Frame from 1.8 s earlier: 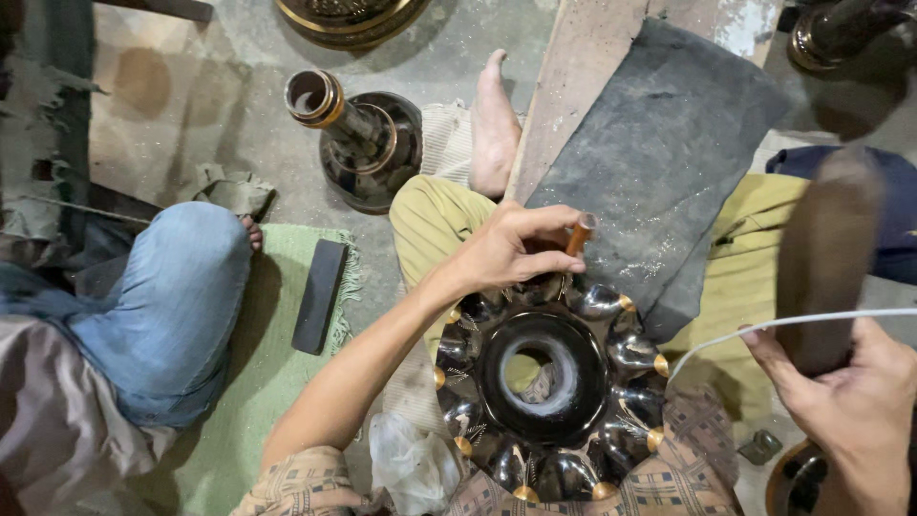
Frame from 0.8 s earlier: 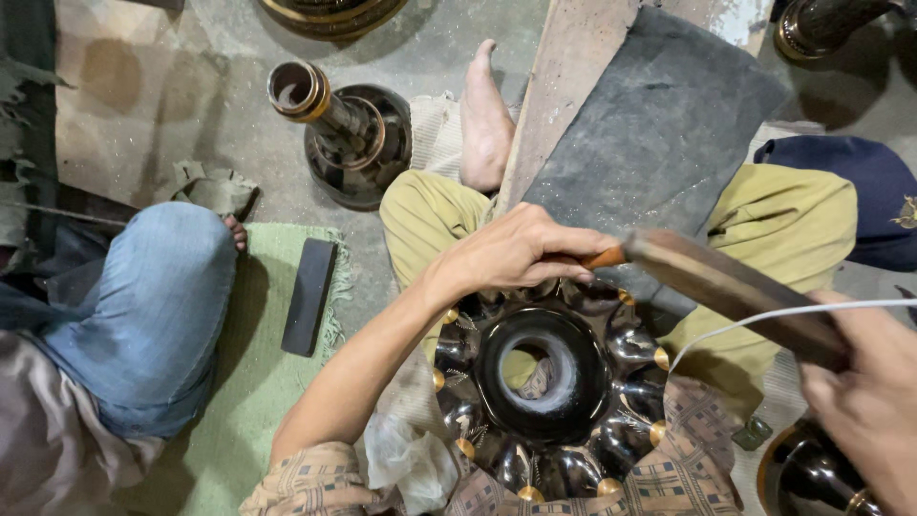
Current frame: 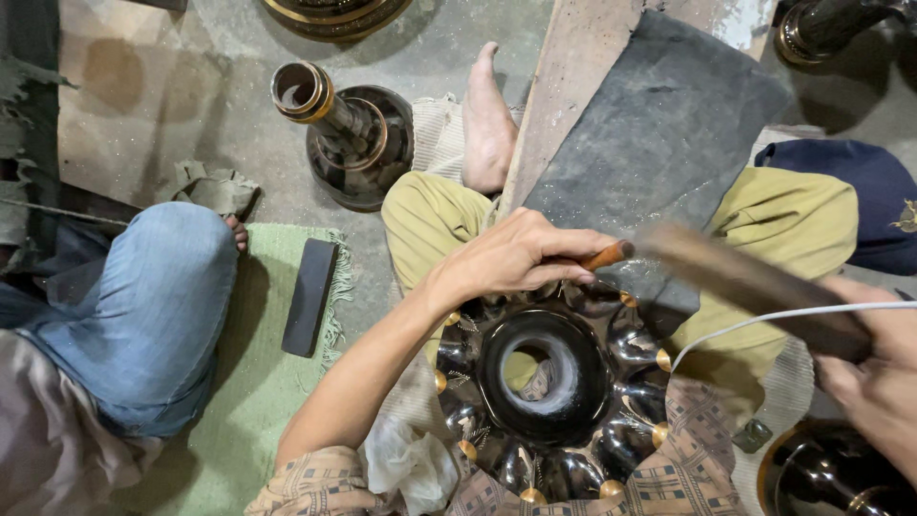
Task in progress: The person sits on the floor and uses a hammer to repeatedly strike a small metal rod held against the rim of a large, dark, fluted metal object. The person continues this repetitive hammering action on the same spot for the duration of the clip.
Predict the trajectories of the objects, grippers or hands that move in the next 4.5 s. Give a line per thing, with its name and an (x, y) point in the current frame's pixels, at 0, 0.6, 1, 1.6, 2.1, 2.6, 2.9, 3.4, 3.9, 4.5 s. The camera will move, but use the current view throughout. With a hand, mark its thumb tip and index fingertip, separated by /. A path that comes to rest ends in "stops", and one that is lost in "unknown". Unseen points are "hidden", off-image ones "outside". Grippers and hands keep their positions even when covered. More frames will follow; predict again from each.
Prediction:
flat wooden mallet stick: (752, 291) (831, 263) (791, 280) (773, 285) (744, 292) (739, 295) (742, 299) (716, 303) (749, 278) (734, 257)
small orange-handled metal chisel: (606, 257) (604, 256) (598, 251) (598, 258) (593, 261) (593, 267) (592, 265) (578, 259) (516, 272) (489, 317)
left hand: (588, 280)/(618, 242) (590, 280)/(616, 241) (583, 280)/(606, 239) (586, 283)/(607, 245) (587, 287)/(608, 248) (587, 290)/(609, 253) (584, 293)/(603, 257) (578, 282)/(591, 252) (525, 303)/(525, 270) (501, 342)/(494, 311)
right hand: (805, 341)/(796, 303) (803, 332)/(817, 287) (804, 340)/(830, 276) (805, 340)/(815, 283) (824, 349)/(817, 284) (836, 346)/(797, 299) (803, 350)/(793, 297) (794, 361)/(784, 308) (692, 343)/(708, 310) (682, 314)/(703, 288)

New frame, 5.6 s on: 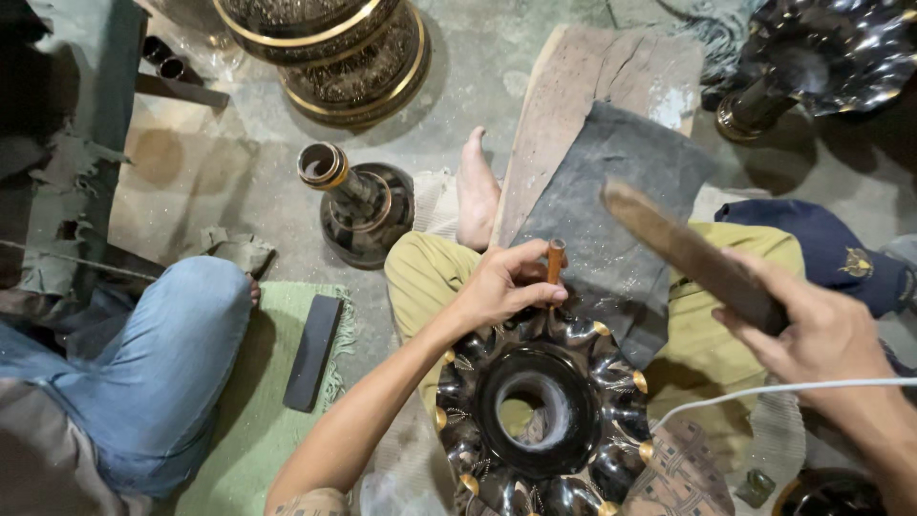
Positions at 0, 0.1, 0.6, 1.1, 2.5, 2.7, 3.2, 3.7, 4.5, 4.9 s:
flat wooden mallet stick: (693, 255) (708, 225) (679, 199) (673, 228) (666, 254) (687, 233) (685, 252) (679, 261) (672, 281) (704, 252)
small orange-handled metal chisel: (555, 267) (557, 266) (558, 247) (560, 248) (562, 262) (564, 264) (563, 266) (565, 267) (565, 278) (563, 248)
dark fluted metal vase top with gold tips: (542, 410) (542, 406) (537, 377) stops
left hand: (561, 294)/(560, 267) (560, 293)/(562, 264) (561, 274)/(561, 251) (564, 276)/(564, 255) (566, 287)/(565, 265) (566, 291)/(568, 265) (567, 293)/(558, 276) (567, 294)/(562, 275) (568, 302)/(567, 280) (568, 272)/(566, 243)
right hand: (718, 320)/(727, 253) (724, 298)/(739, 226) (733, 274)/(716, 190) (731, 282)/(701, 207) (756, 294)/(710, 231) (739, 293)/(715, 210) (752, 306)/(721, 233) (752, 309)/(715, 243) (748, 327)/(710, 258) (755, 316)/(743, 247)

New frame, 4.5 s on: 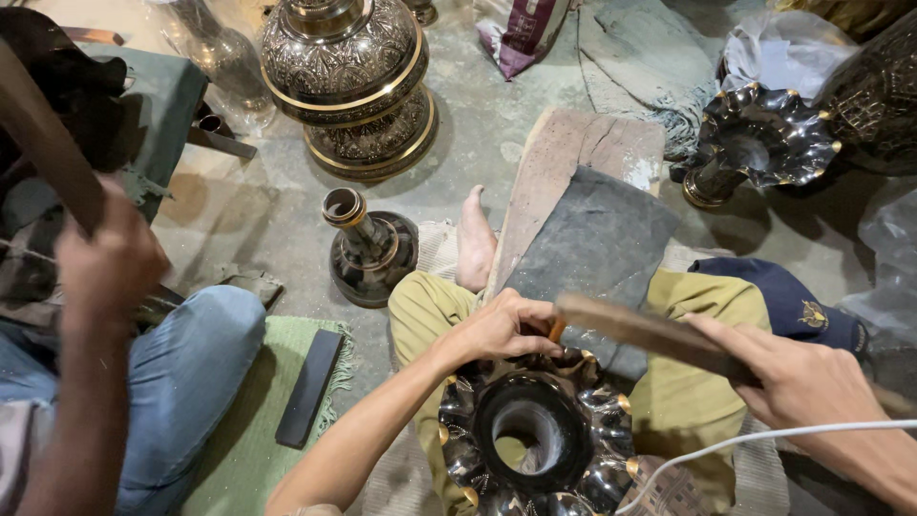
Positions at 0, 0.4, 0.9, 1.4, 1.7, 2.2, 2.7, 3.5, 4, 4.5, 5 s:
flat wooden mallet stick: (656, 335) (684, 310) (677, 298) (675, 301) (684, 280) (659, 329) (664, 333) (665, 337) (694, 295) (695, 303) (685, 323)
small orange-handled metal chisel: (556, 328) (554, 300) (552, 303) (558, 315) (554, 319) (553, 333) stops
dark fluted metal vase top with gold tips: (534, 433) (533, 430) (532, 433) (535, 450) (533, 453) (529, 462) (528, 466) stops
left hand: (558, 351)/(558, 331) (558, 323)/(557, 295) (558, 325)/(557, 299) (562, 338)/(552, 316) (561, 343)/(548, 323) (560, 349)/(551, 326) (560, 355)/(553, 334) (563, 359)/(547, 340) (563, 361)/(556, 340) (563, 358)/(560, 334) (564, 366)/(552, 345)
right hand: (730, 382)/(690, 314) (735, 372)/(719, 306) (734, 357)/(711, 289) (748, 353)/(702, 281) (733, 334)/(714, 273) (762, 367)/(705, 310) (767, 379)/(707, 310) (752, 379)/(711, 316) (752, 354)/(724, 283) (750, 359)/(723, 291) (770, 372)/(716, 300)

